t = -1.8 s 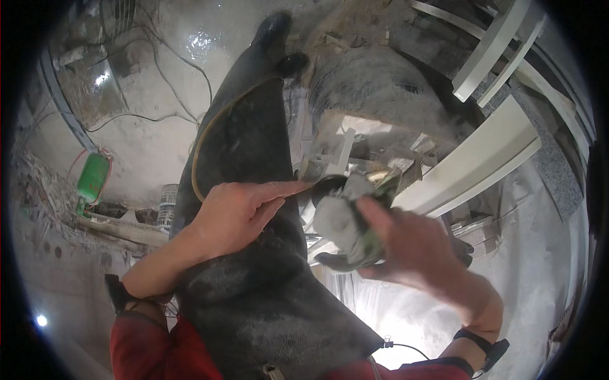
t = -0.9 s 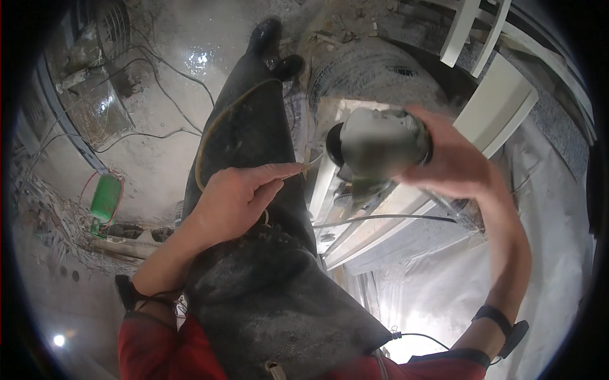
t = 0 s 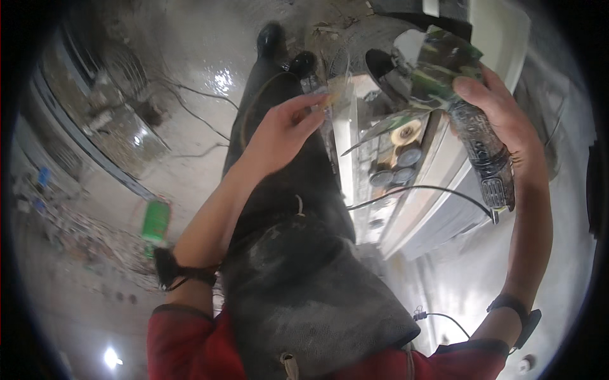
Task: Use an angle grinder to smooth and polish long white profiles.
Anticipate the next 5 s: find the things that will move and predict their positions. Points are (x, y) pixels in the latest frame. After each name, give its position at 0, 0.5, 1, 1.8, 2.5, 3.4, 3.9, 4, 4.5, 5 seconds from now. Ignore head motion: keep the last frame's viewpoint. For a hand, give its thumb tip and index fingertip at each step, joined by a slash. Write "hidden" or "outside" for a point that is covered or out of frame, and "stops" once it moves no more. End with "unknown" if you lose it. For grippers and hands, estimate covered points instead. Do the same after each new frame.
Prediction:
angle grinder with camouflage guard: (455, 95) (397, 248) (329, 215) (318, 228) (355, 272) (380, 166) (397, 117) (387, 164) (409, 85) (451, 225)
thin yellow water hose: (322, 103) (307, 69) (315, 98) (306, 97) (311, 81) (310, 162) (311, 158) (313, 157) (313, 157) (335, 99)
left hand: (318, 117)/(320, 104) (319, 87)/(310, 70) (308, 112)/(297, 88) (299, 96)/(283, 90) (302, 83)/(324, 80) (298, 173)/(304, 158) (296, 171)/(304, 157) (298, 171)/(304, 157) (298, 169)/(306, 155) (323, 123)/(357, 106)
right hand: (456, 80)/(444, 70) (397, 268)/(405, 226) (311, 224)/(347, 206) (311, 229)/(332, 225) (332, 284)/(375, 259) (404, 199)/(377, 125) (405, 155)/(394, 87) (405, 202)/(379, 130) (404, 98)/(404, 70) (457, 249)/(458, 194)

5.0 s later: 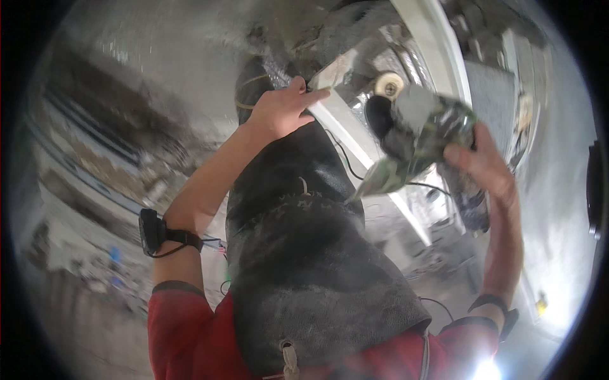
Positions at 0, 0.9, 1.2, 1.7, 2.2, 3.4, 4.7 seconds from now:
angle grinder with camouflage guard: (438, 138) (329, 160) (352, 169) (286, 122) (312, 132) (359, 159) (369, 158)
thin yellow water hose: (306, 98) (287, 66) (297, 88) (255, 70) (270, 85) (331, 150) hidden
left hand: (309, 119)/(325, 94) (280, 70)/(300, 60) (288, 96)/(308, 87) (247, 75)/(267, 66) (261, 92)/(282, 80) (360, 172)/(344, 123) (375, 175)/(363, 157)
right hand: (442, 152)/(438, 111) (311, 161)/(352, 165) (346, 162)/(371, 171) (257, 132)/(296, 105) (288, 131)/(317, 109) (343, 169)/(378, 153) (359, 180)/(384, 151)

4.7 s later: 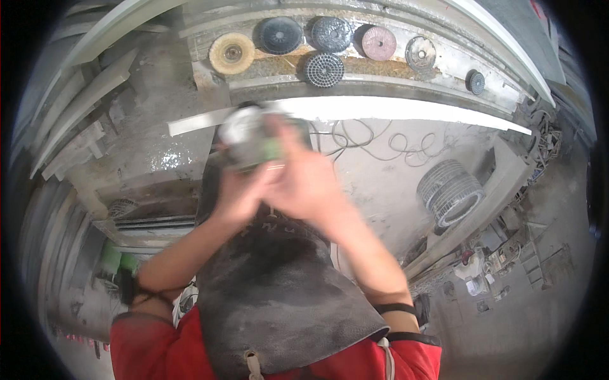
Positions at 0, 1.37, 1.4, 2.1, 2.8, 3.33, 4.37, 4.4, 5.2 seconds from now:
angle grinder with camouflage guard: (259, 144) (260, 146) (262, 144) (422, 132) (505, 146) (469, 129) (525, 147) stops
thin yellow water hose: hidden hidden hidden hidden hidden (440, 148) (491, 145) (487, 144) (515, 170)
left hand: (274, 160)/(271, 139) (277, 171)/(267, 149) (277, 171)/(266, 149) (424, 153)/(418, 108) (511, 164)/(505, 128) (480, 141)/(450, 113) (529, 152)/(511, 130) (533, 154)/(514, 132) (532, 152)/(521, 136)
right hand: (264, 178)/(276, 117) (279, 177)/(273, 139) (279, 176)/(271, 140) (410, 149)/(435, 122) (498, 150)/(506, 143) (474, 151)/(479, 113) (527, 155)/(526, 137) (531, 155)/(528, 140) (530, 153)/(532, 137)

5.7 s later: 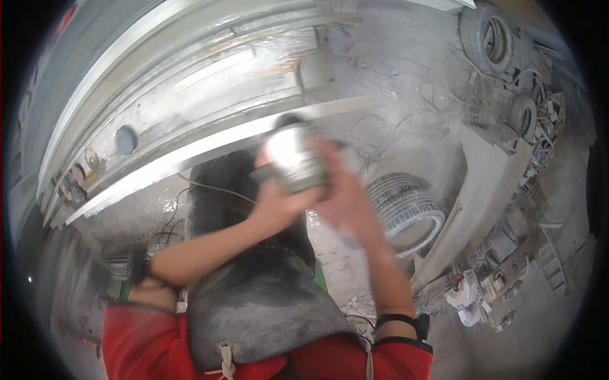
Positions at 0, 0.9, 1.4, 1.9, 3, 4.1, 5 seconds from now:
angle grinder with camouflage guard: (299, 163) (234, 166) (383, 153) (372, 137) (276, 259) (141, 219) (317, 180)
thin yellow water hose: (228, 193) (278, 205) (308, 212) (228, 107) hidden (145, 271) (282, 238)
long white profile with blue label: (167, 161) (167, 161) (167, 161) (167, 161) (139, 178) (132, 187) (132, 187)
left hand: (320, 193)/(307, 171) (249, 187)/(224, 149) (388, 180)/(371, 113) (239, 124)/(242, 97) (135, 189)/(128, 179) (137, 231)/(143, 210) (316, 199)/(297, 146)
right hand: (303, 197)/(315, 138) (230, 189)/(251, 151) (363, 166)/(396, 137) (370, 142)/(379, 123) (268, 267)/(285, 249) (148, 240)/(146, 202) (314, 188)/(349, 158)

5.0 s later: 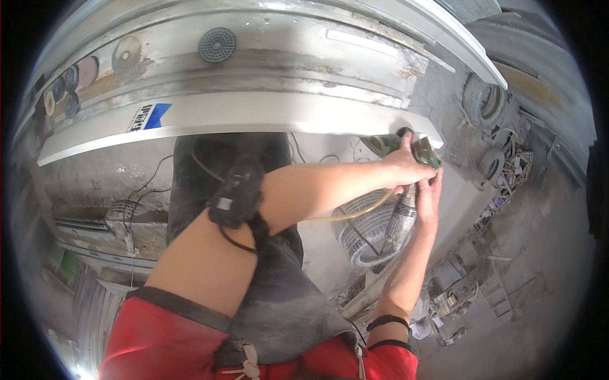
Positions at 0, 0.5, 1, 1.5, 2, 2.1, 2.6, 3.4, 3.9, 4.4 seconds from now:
angle grinder with camouflage guard: (417, 161) (134, 162) (346, 165) (165, 152) (306, 159) (353, 163) (117, 161) (377, 190) (344, 193) (353, 190)
thin yellow water hose: (371, 207) (132, 230) (139, 217) (145, 207) hidden hidden hidden (124, 137) (75, 98) hidden
dark gridded polishing pad: (71, 105) (71, 105) (71, 105) (71, 105) (71, 105) (71, 105) (71, 105) (71, 105) (83, 95) (137, 63)
left hand: (434, 172)/(401, 133) (131, 171)/(135, 148) (346, 195)/(342, 132) (177, 179)/(164, 134) (307, 190)/(295, 122) (356, 193)/(353, 127) (126, 180)/(129, 157) (88, 105)/(85, 91) (98, 94)/(84, 96) (154, 80)/(133, 55)
right hand: (417, 167)/(431, 153) (136, 185)/(140, 133) (331, 171)/(364, 155) (159, 175)/(181, 135) (286, 167)/(323, 150) (348, 166)/(355, 155) (126, 184)/(117, 150) (379, 190)/(395, 177) (331, 200)/(362, 186) (340, 198)/(368, 187)

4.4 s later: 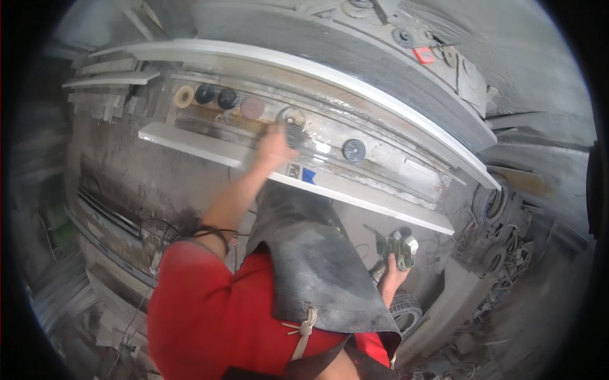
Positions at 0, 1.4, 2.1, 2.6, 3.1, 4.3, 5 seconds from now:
angle grinder with camouflage guard: (398, 252) (411, 248) (409, 246) (408, 240) (410, 242) (420, 244) (426, 186)
thin yellow water hose: hidden (293, 212) (291, 194) (298, 187) (320, 137) (262, 163) (229, 154)
long white profile with blue label: (304, 177) (306, 183) (311, 167) (333, 164) (376, 190) stops
long white profile: (328, 78) (328, 78) (328, 78) (328, 78) (326, 82) (312, 131) (287, 139)
dark gridded polishing pad: (294, 136) (391, 175) stops
left hand: (293, 151)/(280, 123) (300, 175)/(300, 173) (296, 155)/(296, 155) (303, 141)/(306, 147) (306, 77)/(298, 82) (265, 103)/(267, 103) (231, 111)/(234, 115)
right hand: (391, 255)/(405, 251) (402, 251)/(420, 244) (400, 249)/(417, 244) (399, 244)/(416, 238) (398, 240)/(415, 233) (414, 241)/(429, 240) (431, 191)/(433, 189)

